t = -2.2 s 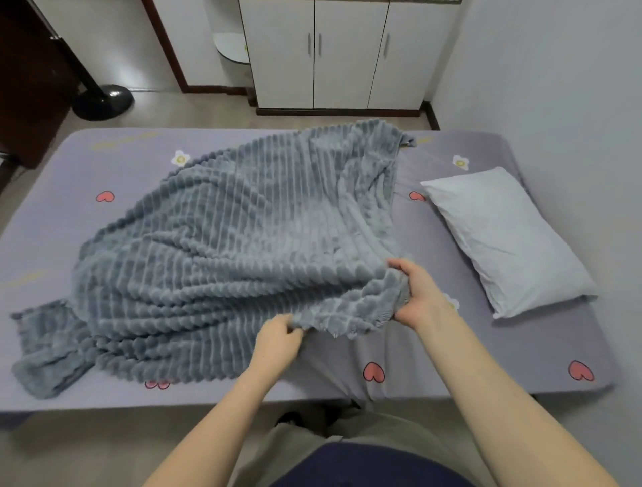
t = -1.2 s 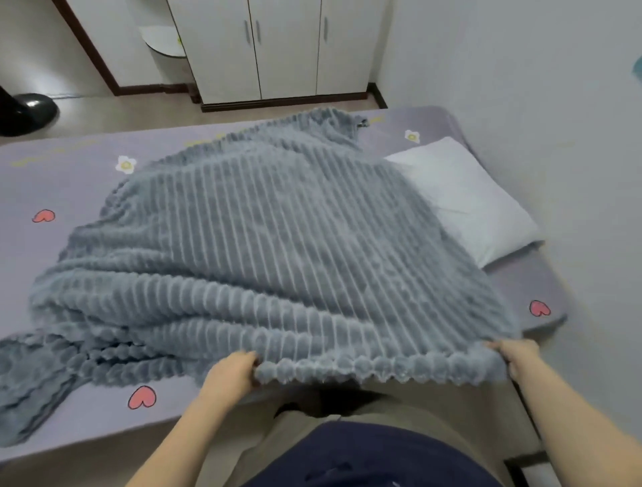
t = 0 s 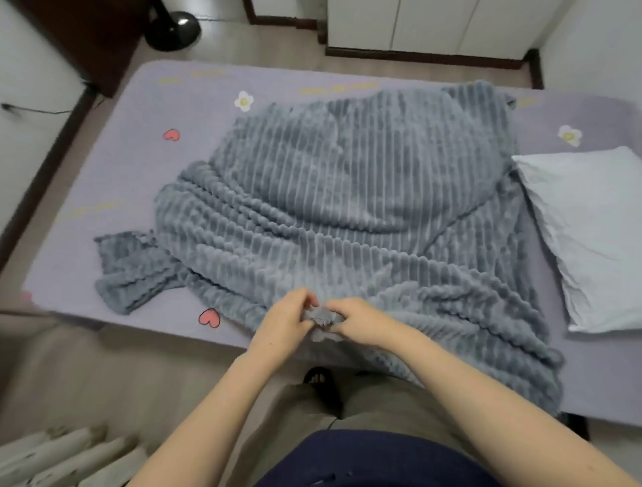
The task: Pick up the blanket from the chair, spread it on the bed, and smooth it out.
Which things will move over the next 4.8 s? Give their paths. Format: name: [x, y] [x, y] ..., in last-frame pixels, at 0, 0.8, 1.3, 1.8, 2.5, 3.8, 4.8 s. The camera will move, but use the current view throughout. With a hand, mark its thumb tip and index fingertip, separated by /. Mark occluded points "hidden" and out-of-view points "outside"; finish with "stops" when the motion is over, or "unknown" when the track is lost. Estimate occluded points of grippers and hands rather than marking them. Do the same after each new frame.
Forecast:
grey ribbed blanket: [356, 221] [329, 213] [238, 251] [232, 218] [214, 190] [89, 175] outside
left hand: [314, 321]/[314, 307] [281, 301]/[277, 290] [162, 294]/[185, 295] [194, 326]/[177, 336] [84, 228]/[104, 225] outside outside
right hand: [328, 324]/[317, 321] [281, 338]/[263, 293] [191, 365]/[192, 371] [159, 269]/[195, 250] [198, 271]/[175, 274] outside/[5, 254] outside

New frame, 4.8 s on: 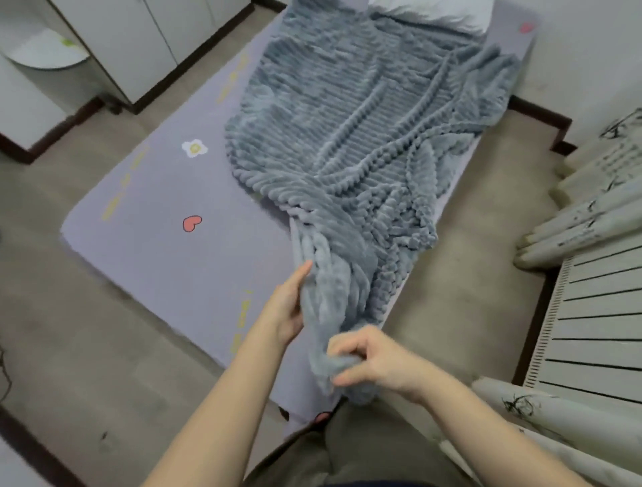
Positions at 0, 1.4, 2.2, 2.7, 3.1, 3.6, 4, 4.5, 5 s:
grey ribbed blanket: [356, 146] [243, 188] [171, 171] [94, 144] [131, 167] outside [204, 178] outside [113, 126]
left hand: [314, 265]/[329, 268] [147, 388]/[167, 372] [92, 230]/[124, 246] outside/[1, 200] outside outside unknown
right hand: [328, 383]/[335, 374] [197, 438]/[248, 376] [73, 379]/[129, 372] [113, 344]/[108, 316] [112, 369]/[141, 351] [106, 208]/[102, 168] [188, 370]/[190, 352] [75, 168]/[70, 145] [157, 299]/[160, 281]

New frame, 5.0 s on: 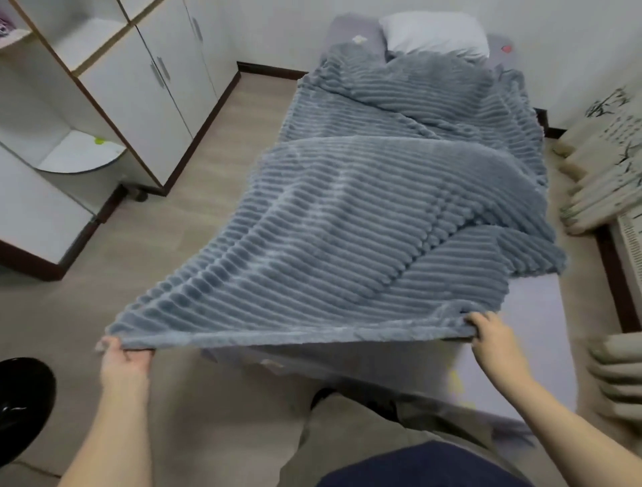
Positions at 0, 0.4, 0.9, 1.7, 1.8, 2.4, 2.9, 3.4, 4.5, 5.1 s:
grey ribbed blanket: [391, 191] [398, 202] [432, 192] [435, 211] [424, 216] [412, 211] [324, 224] [319, 208] [321, 132] [345, 124]
left hand: [117, 333]/[131, 326] [361, 327]/[373, 345] [318, 289]/[308, 273] [390, 387]/[387, 384] [395, 399]/[390, 400] [274, 391]/[282, 382] [143, 392]/[155, 390] [130, 319]/[140, 319] [202, 135]/[207, 142] [249, 117]/[252, 120]
right hand: [483, 344]/[467, 328] [417, 348]/[403, 336] [545, 345]/[543, 336] [629, 441]/outside [594, 441]/[613, 425] [375, 376]/[373, 355] [239, 367]/[247, 353] [228, 343]/[234, 346] [241, 174]/[258, 180] [278, 141]/[279, 142]

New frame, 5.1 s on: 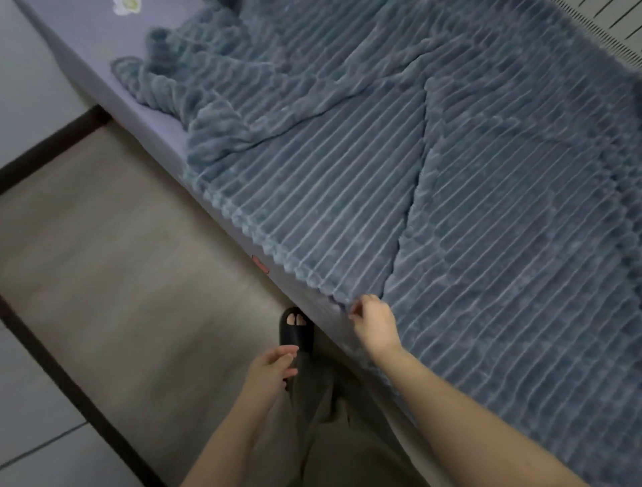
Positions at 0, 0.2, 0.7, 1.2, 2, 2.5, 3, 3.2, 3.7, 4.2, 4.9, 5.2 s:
grey ribbed blanket: [451, 186] [422, 153] [386, 118] [326, 106] outside [327, 12] [294, 60] [294, 73] [299, 79] [317, 106] [379, 166] [401, 200]
left hand: [289, 353]/[300, 348] [293, 263]/[297, 272] [261, 264]/[256, 268] [151, 123]/[155, 129] outside [89, 2]/[102, 24] [59, 49]/[55, 53] [63, 68]/[55, 64] [127, 20]/[122, 24] [162, 119]/[183, 111] [243, 247]/[275, 224] [251, 273]/[269, 263]
right hand: [357, 312]/[355, 310] [327, 335]/[322, 315] [324, 283]/[327, 282] [213, 203]/[230, 181] [357, 103]/[357, 98] [246, 170]/[254, 140] [168, 212]/[180, 190] [177, 202]/[191, 193] [226, 193]/[252, 194] [286, 234]/[301, 261] [402, 299]/[400, 295] [376, 393]/[378, 400]

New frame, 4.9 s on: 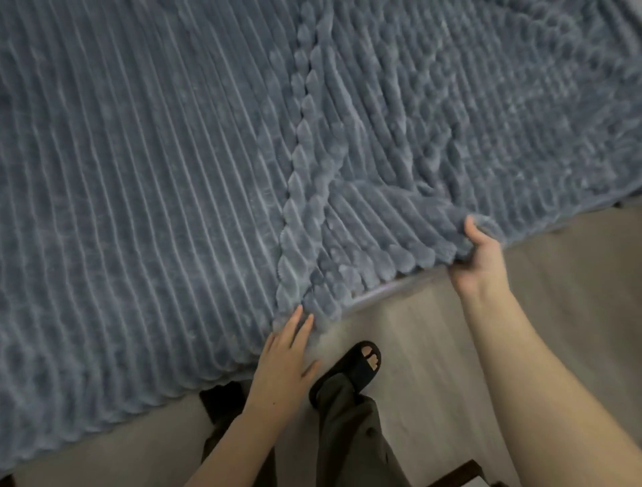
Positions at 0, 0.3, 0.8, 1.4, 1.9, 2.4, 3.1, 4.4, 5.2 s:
grey ribbed blanket: [301, 161] [335, 156] [403, 114] [434, 81] [477, 63] [532, 66] [572, 51] [531, 20] [550, 7]
left hand: [321, 354]/[309, 307] [342, 352]/[334, 326] [405, 296]/[400, 264] [474, 256]/[464, 231] [513, 218]/[491, 203] [556, 203]/[514, 206] outside/[613, 158] outside/[636, 138] outside/[636, 22]
right hand: [459, 217]/[446, 214] [506, 279]/[505, 278] [513, 239]/[515, 245] [571, 247]/[575, 252] [612, 171]/[618, 178] outside outside outside outside

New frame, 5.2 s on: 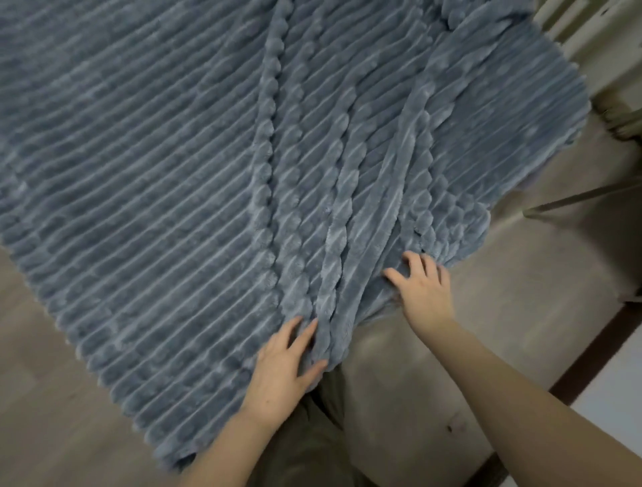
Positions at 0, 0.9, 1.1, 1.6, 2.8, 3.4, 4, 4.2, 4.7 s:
grey ribbed blanket: [251, 161] [278, 144] [300, 133] [373, 98] [418, 67] [416, 61] [372, 94] [362, 95] [345, 78]
left hand: [327, 358]/[315, 314] [405, 312]/[401, 307] [427, 273]/[416, 249] [468, 236]/[448, 221] [551, 151]/[533, 144] [546, 121]/[527, 117] [548, 137]/[511, 127] [559, 137]/[524, 125] [454, 135]/[420, 143]
right hand: [401, 291]/[390, 274] [436, 231]/[446, 238] [462, 192]/[499, 178] [513, 202]/[517, 207] [620, 148]/[613, 157] [547, 76]/[552, 71] [567, 59]/[573, 61] [524, 50]/[529, 45] [538, 30]/[539, 33]

